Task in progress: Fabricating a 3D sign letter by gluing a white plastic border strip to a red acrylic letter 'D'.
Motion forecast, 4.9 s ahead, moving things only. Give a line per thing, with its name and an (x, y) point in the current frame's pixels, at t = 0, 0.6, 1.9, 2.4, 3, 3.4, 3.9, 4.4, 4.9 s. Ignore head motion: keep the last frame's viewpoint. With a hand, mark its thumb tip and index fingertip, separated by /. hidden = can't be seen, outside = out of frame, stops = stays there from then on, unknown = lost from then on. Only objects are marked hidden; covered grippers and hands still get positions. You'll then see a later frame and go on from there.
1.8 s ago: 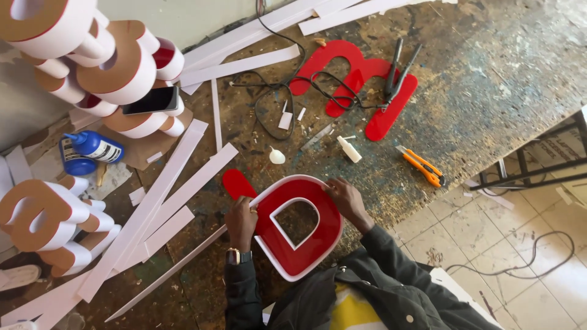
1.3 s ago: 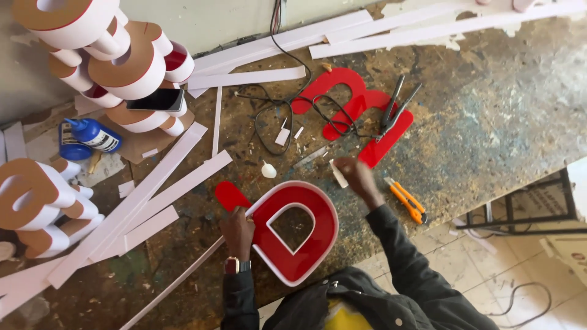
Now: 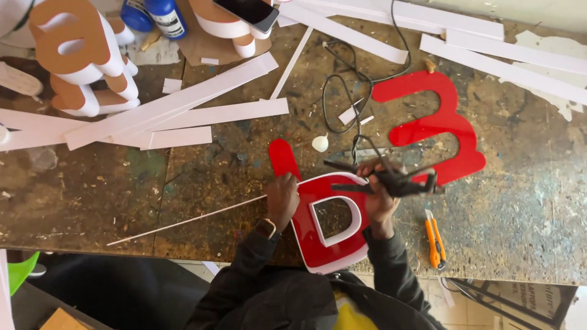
red acrylic letter with white border: (321, 213) (308, 201) (309, 203) (309, 203) (307, 199) (303, 196) (300, 197) (307, 204) (308, 207)
black corded heating tongs: (390, 183) (304, 157) (292, 151) (291, 151) (291, 154) (290, 152) (291, 156) (295, 159) (301, 162)
right hand: (373, 178)/(379, 170) (308, 177)/(315, 173) (296, 166)/(301, 162) (294, 166)/(299, 162) (296, 168)/(300, 163) (296, 170)/(302, 164) (300, 172)/(304, 165) (299, 167)/(306, 161) (301, 170)/(309, 162)

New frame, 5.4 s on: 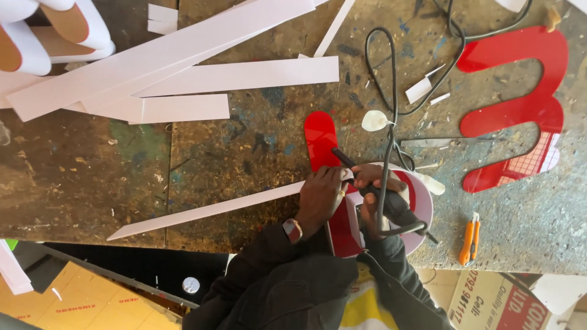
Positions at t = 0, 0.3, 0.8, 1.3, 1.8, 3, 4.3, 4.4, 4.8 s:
black corded heating tongs: (383, 196) (383, 196) (379, 194) (379, 194) (380, 193) (378, 186) (378, 185) (378, 185) (379, 178)
right hand: (368, 195)/(374, 184) (364, 195)/(371, 184) (362, 196)/(371, 184) (360, 194)/(368, 181) (360, 193)/(369, 182) (364, 194)/(371, 179) (362, 194)/(369, 178) (363, 195)/(371, 177) (362, 181)/(371, 171)

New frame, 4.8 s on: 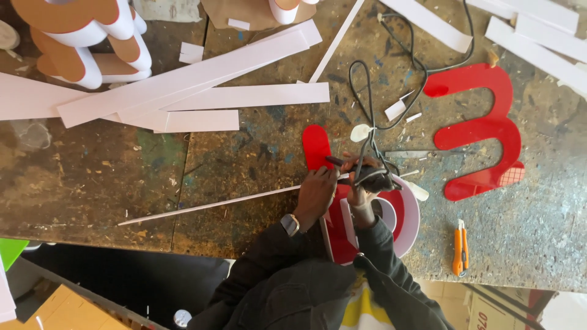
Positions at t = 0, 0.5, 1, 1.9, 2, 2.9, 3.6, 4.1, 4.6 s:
red acrylic letter with white border: (341, 205) (352, 213) (352, 213) (368, 215) (369, 215) (378, 206) (377, 206) (379, 216) (372, 222)
long white plastic border strip: (240, 199) (240, 199) (236, 197) (212, 225) (216, 222) (256, 180) (260, 176) (257, 174) (254, 180)
black corded heating tongs: (367, 178) (451, 168) (473, 148) (473, 138) stops
small white glue bottle with pointed nozzle: (360, 133) (360, 133) (360, 133) (360, 133) (360, 133) (360, 133) (360, 133) (360, 133) (407, 198)
left hand: (332, 187)/(334, 175) (329, 187)/(333, 178) (327, 185)/(330, 179) (318, 201)/(322, 196) (317, 201)/(321, 197) (321, 207)/(328, 202) (327, 206)/(326, 203) (325, 205)/(328, 201) (318, 211)/(326, 206)
right hand: (350, 168)/(358, 161) (456, 171)/(462, 162) (500, 159)/(494, 155) (375, 239)/(365, 227) (376, 238)/(366, 229) (352, 215)/(362, 210) (353, 207)/(358, 206) (358, 156)/(383, 135) (404, 202)/(413, 195)

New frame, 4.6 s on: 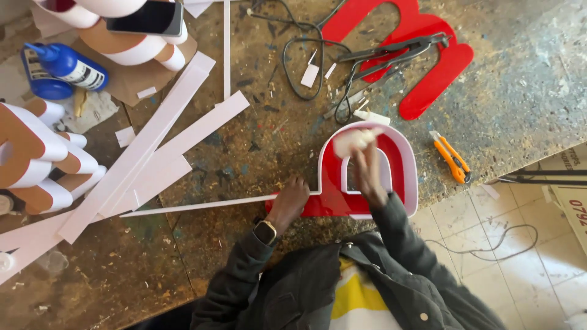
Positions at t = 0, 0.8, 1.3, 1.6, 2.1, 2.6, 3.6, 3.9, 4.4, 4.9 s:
red acrylic letter with white border: (350, 180) (342, 162) stops
long white plastic border strip: (227, 203) (232, 233) (231, 237) (230, 238) stops
small white glue bottle with pointed nozzle: (353, 142) (370, 145) (341, 200) (337, 202) (338, 202) (336, 203) (327, 205) (324, 207) (319, 207) (338, 208)
left hand: (298, 197)/(303, 189) (302, 202)/(299, 193) (299, 199)/(296, 197) (295, 203)/(292, 200) (292, 204)/(292, 200) (288, 207)/(291, 199) stops
right hand: (344, 148)/(353, 137) (359, 150)/(369, 139) (333, 207)/(344, 198) (328, 207)/(337, 199) (329, 207)/(339, 199) (327, 209)/(336, 200) (317, 212)/(325, 203) (310, 215)/(319, 206) (310, 216)/(318, 205) (327, 219)/(334, 207)

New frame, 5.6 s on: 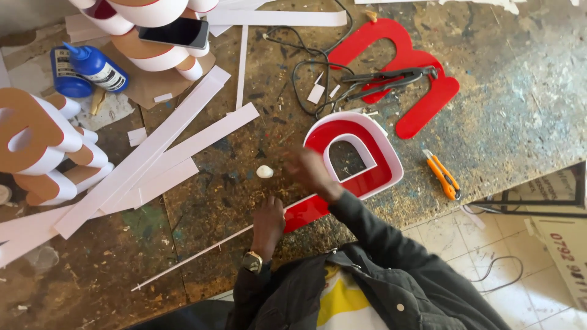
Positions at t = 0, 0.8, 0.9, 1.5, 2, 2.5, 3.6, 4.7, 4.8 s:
red acrylic letter with white border: (343, 169) (338, 172) (338, 173) (340, 171) (340, 170) (340, 168) (330, 160) (335, 170) (336, 170)
long white plastic border strip: (220, 243) (218, 244) (218, 243) (220, 242) (219, 242) (218, 243) (226, 232) stops
small white spray bottle: (392, 131) (403, 134) (392, 153) (342, 219) (336, 218) (327, 212) (286, 162) stops
right hand: (275, 169)/(282, 158) (410, 139)/(399, 127) (399, 160)/(381, 147) (335, 217)/(337, 219) (327, 219)/(331, 219) (318, 214)/(321, 214) (305, 193)/(311, 193) (360, 207)/(348, 173) (358, 206)/(346, 173)

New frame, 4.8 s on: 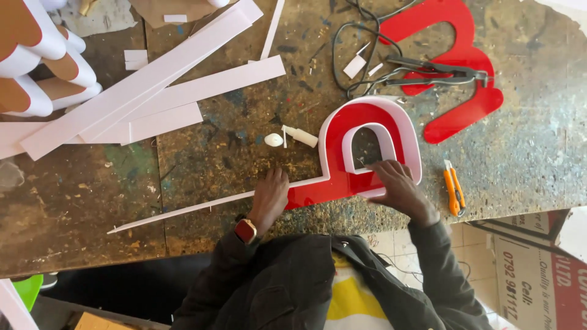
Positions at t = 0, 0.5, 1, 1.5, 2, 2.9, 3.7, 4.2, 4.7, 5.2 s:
red acrylic letter with white border: (355, 160) (361, 174) (346, 191) (353, 184) (352, 171) (349, 169) (345, 164) (342, 161) stops
long white plastic border strip: (220, 201) (213, 190) (206, 160) (209, 153) (207, 150) (207, 178) (209, 189) (214, 193) (217, 193) (219, 195)
left hand: (279, 188)/(281, 180) (281, 187)/(282, 181) (262, 177)/(270, 175) (263, 176)/(274, 171) (249, 162)/(259, 159) (243, 178)/(250, 168) (248, 183)/(252, 171) stops
right hand: (367, 204)/(364, 167) (365, 214)/(368, 184) (335, 236)/(348, 207) (294, 184)/(299, 180) (292, 180)/(296, 181) (292, 174)/(295, 174) (288, 174)/(290, 170) (280, 171)/(287, 169) stops

